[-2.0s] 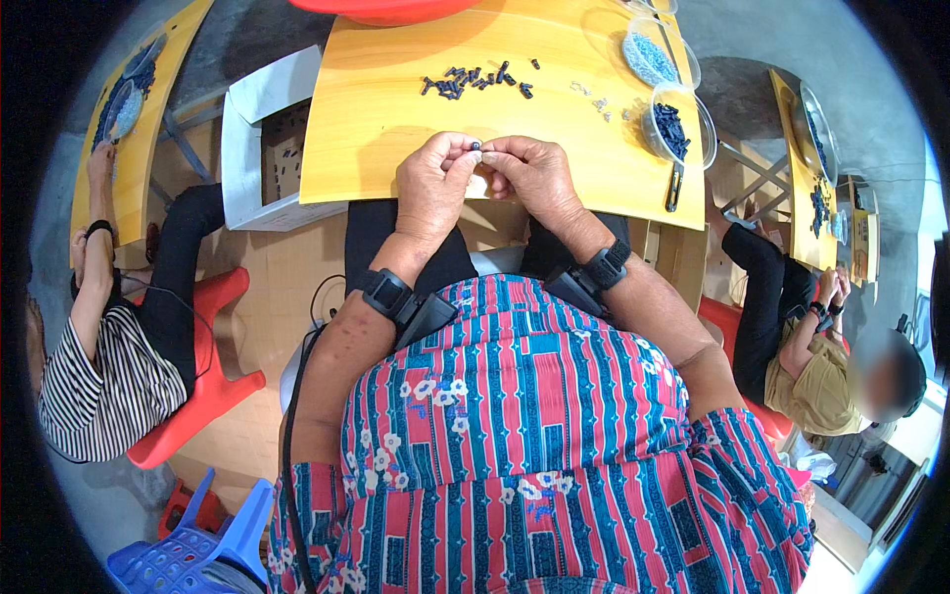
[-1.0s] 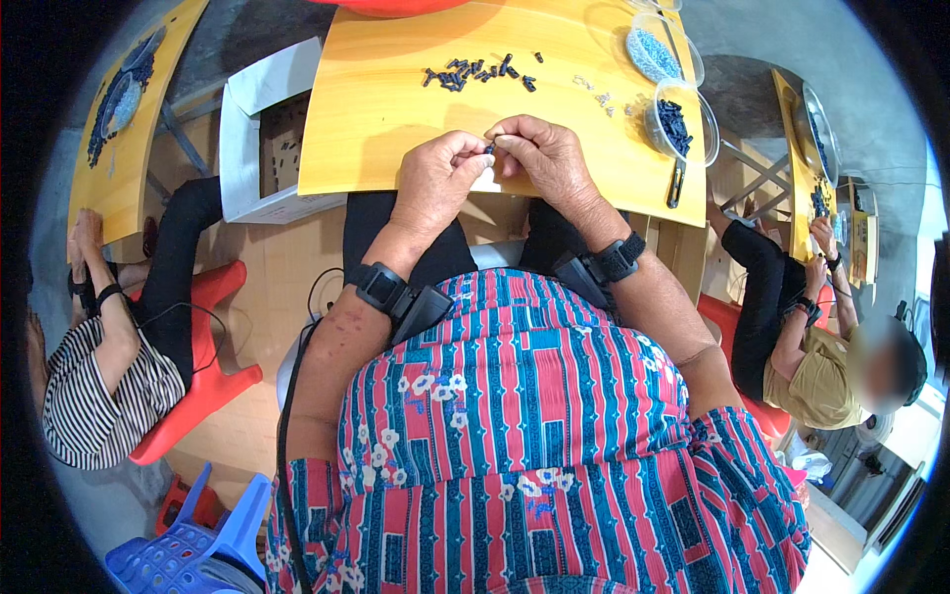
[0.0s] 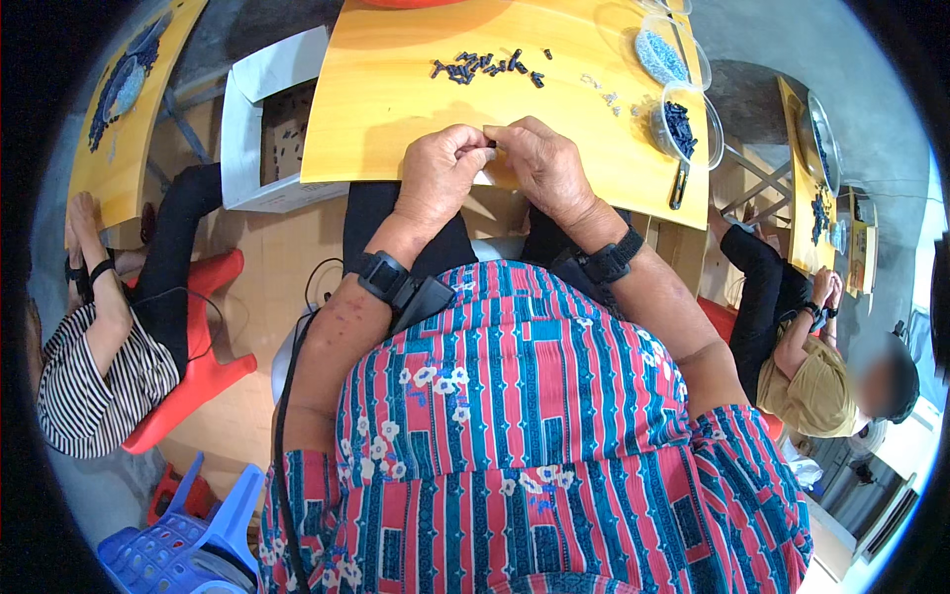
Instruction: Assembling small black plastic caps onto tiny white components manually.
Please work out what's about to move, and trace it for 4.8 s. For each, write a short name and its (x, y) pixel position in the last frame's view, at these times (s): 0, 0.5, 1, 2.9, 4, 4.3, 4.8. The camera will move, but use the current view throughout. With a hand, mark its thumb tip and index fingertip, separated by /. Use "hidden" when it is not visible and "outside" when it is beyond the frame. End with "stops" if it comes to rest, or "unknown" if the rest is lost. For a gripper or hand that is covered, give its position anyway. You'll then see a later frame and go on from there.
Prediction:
small black plastic cap: (491, 144) (491, 135) (493, 144) hidden (493, 156) (517, 147) hidden
left hand: (489, 153)/(485, 150) (489, 145)/(489, 143) (486, 141)/(493, 146) (505, 198)/(499, 190) (490, 160)/(496, 165) (482, 149)/(488, 153) (471, 160)/(472, 154)
right hand: (508, 147)/(492, 136) (499, 150)/(488, 122) (488, 161)/(488, 128) (509, 192)/(522, 192) (494, 180)/(485, 150) (515, 164)/(509, 133) (672, 132)/(683, 115)

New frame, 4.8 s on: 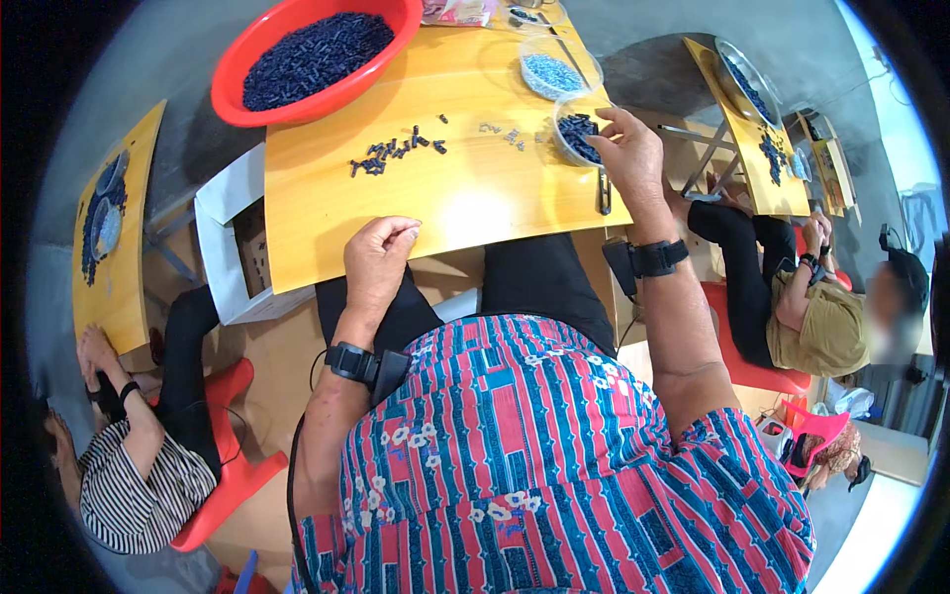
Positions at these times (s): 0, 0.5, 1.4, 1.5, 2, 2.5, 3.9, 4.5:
small black plastic cap: (414, 132) (414, 132) (431, 130) (433, 129) (424, 222) (418, 221) (431, 236) (434, 238)
left hand: (414, 231)/(414, 225) (424, 239)/(424, 234) (432, 247)/(434, 240) (431, 245)/(432, 239) (429, 225)/(425, 216) (415, 218)/(425, 214) (428, 243)/(425, 238) (429, 245)/(427, 239)
right hand: (594, 138)/(600, 117) (489, 141)/(485, 135) (444, 127)/(437, 120) (446, 133)/(439, 126) (443, 219)/(427, 206) (436, 211)/(422, 200) (518, 163)/(520, 137) (529, 159)/(530, 146)

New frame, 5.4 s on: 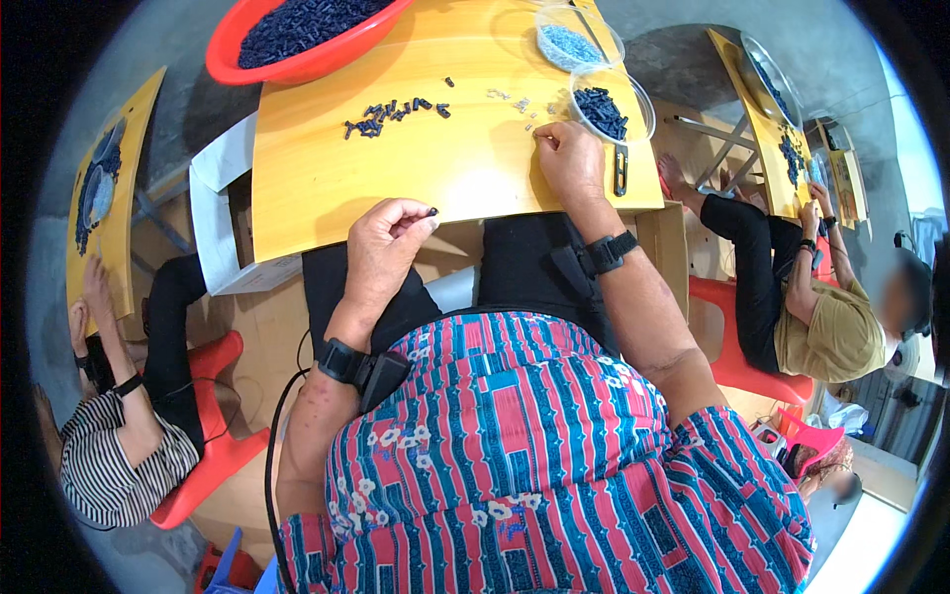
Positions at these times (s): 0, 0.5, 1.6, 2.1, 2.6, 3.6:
small black plastic cap: (432, 212) (432, 205) (443, 205) (434, 196) (433, 195) (430, 189)
tiny translucent white component: (530, 128) hidden hidden (435, 189) hidden hidden
left hand: (430, 223)/(428, 217) (429, 215)/(429, 212) (443, 214)/(440, 216) (435, 203)/(436, 203) (436, 205)/(438, 203) (429, 200)/(425, 193)
right hand: (543, 136)/(540, 135) (537, 145)/(538, 143) (465, 205)/(451, 192) (449, 186)/(434, 179) (446, 192)/(433, 189) (451, 178)/(442, 170)

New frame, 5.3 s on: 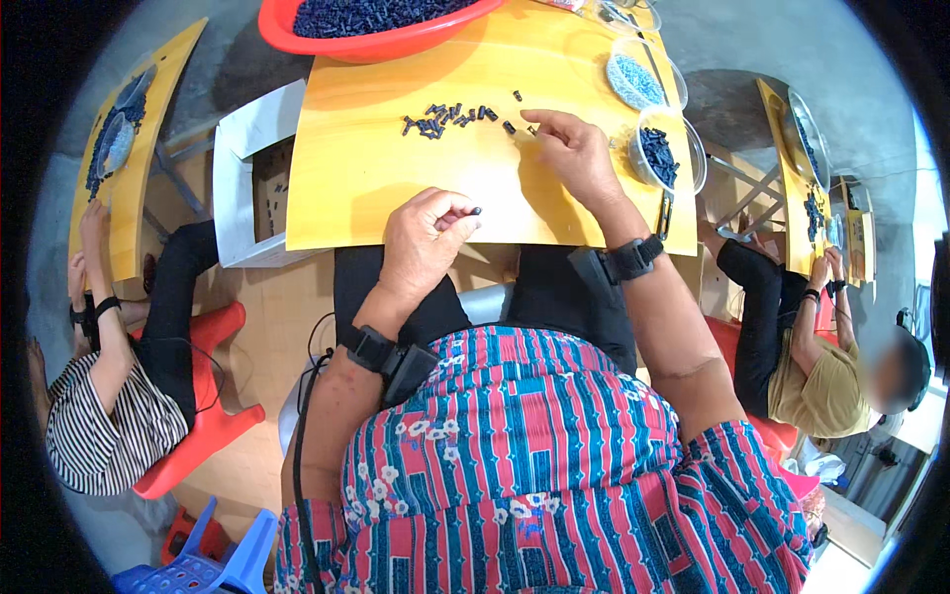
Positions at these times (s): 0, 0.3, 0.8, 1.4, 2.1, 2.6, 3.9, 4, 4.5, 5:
small black plastic cap: (475, 211) (470, 204) (469, 199) (473, 194) (467, 196) (464, 198) (463, 184) (463, 182) (458, 178) (454, 174)
thin black plastic insert: (531, 131) (524, 145) (478, 174) (478, 174) (478, 174) hidden hidden hidden hidden hidden
left hand: (473, 220)/(470, 213) (471, 214)/(469, 207) (467, 210)/(464, 203) (474, 204)/(468, 196) (465, 202)/(461, 195) (463, 206)/(459, 198) (463, 196)/(460, 186) (462, 194)/(459, 184) (460, 188)/(454, 184) (456, 183)/(449, 178)
right hand: (545, 138)/(526, 116) (529, 147)/(508, 131) (518, 149)/(504, 143) (495, 180)/(485, 157) (469, 174)/(452, 153) (467, 175)/(456, 165) (470, 185)/(462, 170) (471, 184)/(462, 169) (473, 171)/(465, 160) (468, 178)/(462, 172)

